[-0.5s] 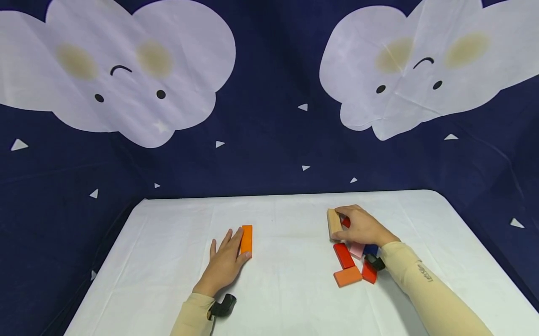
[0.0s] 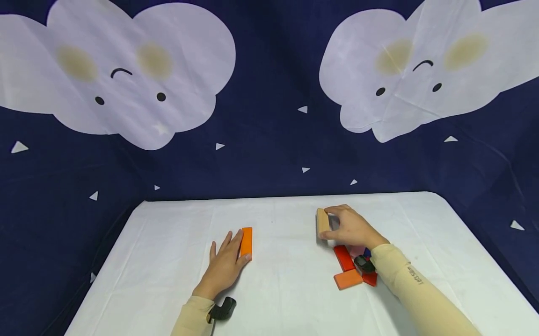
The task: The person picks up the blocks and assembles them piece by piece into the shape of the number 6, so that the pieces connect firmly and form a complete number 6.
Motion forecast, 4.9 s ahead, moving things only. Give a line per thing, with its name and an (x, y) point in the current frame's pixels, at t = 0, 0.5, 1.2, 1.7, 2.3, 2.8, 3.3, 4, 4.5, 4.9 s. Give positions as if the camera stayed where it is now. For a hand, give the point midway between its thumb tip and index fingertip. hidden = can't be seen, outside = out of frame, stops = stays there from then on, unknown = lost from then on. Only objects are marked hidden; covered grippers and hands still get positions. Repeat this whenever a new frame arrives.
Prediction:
natural wood block: (323, 223) (307, 222) (288, 221) (275, 221) (266, 220) (261, 218) (257, 215) (251, 213) stops
right hand: (324, 223) (308, 221) (289, 221) (276, 221) (267, 219) (261, 218) (257, 214) (251, 212) stops

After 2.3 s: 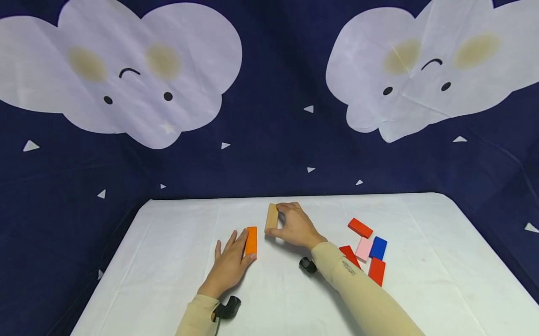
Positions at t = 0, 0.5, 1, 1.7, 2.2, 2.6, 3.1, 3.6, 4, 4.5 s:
natural wood block: (271, 219) (266, 218) (262, 214) (256, 212) (253, 212) (254, 213) stops
right hand: (272, 218) (266, 217) (262, 213) (256, 211) (254, 212) (254, 214) (255, 220) (256, 217) (257, 213) (267, 206)

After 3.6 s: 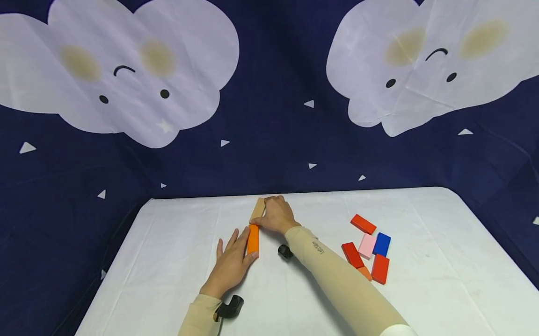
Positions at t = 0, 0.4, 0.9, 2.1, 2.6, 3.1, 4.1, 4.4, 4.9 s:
red block: (352, 255) (352, 255) (352, 255) (352, 255) (352, 255) (352, 256) (343, 250) (336, 252) (318, 256)
right hand: (258, 214) (259, 210) (268, 204) (334, 239) (351, 254) (351, 254) (341, 251) (333, 252) (316, 256)

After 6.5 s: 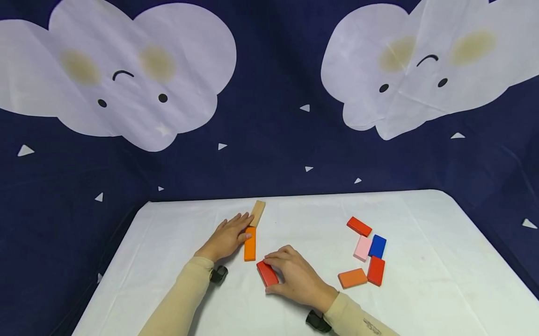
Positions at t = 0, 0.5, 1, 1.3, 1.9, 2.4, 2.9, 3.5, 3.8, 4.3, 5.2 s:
red block: (267, 273) (261, 276) (256, 277) stops
right hand: (264, 277) (257, 279) (253, 279) (251, 280) (254, 280) (253, 278) (253, 276) (273, 266) (295, 267) (323, 270) (351, 271)

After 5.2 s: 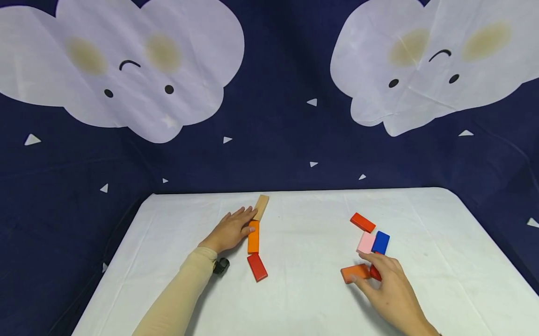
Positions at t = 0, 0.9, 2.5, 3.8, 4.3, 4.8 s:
salmon-orange block: (355, 273) (354, 272) (338, 270) (308, 271) (299, 273) (292, 275)
right hand: (354, 266) (353, 276) (340, 274) (308, 273) (299, 275) (292, 278)

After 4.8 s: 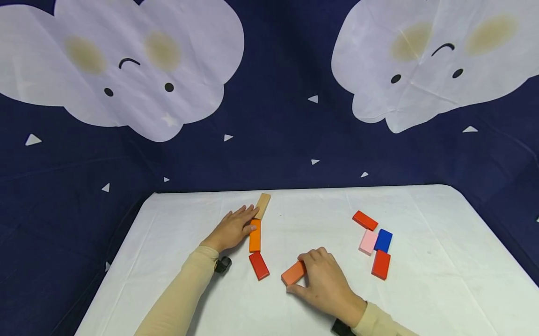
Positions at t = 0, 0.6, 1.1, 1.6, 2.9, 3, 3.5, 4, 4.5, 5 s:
salmon-orange block: (294, 273) (286, 278) (283, 278) (284, 278) (281, 285) stops
right hand: (294, 276) (286, 282) (285, 282) (291, 271) (290, 290) (290, 291) (289, 291) (288, 289) (299, 272) (329, 267)

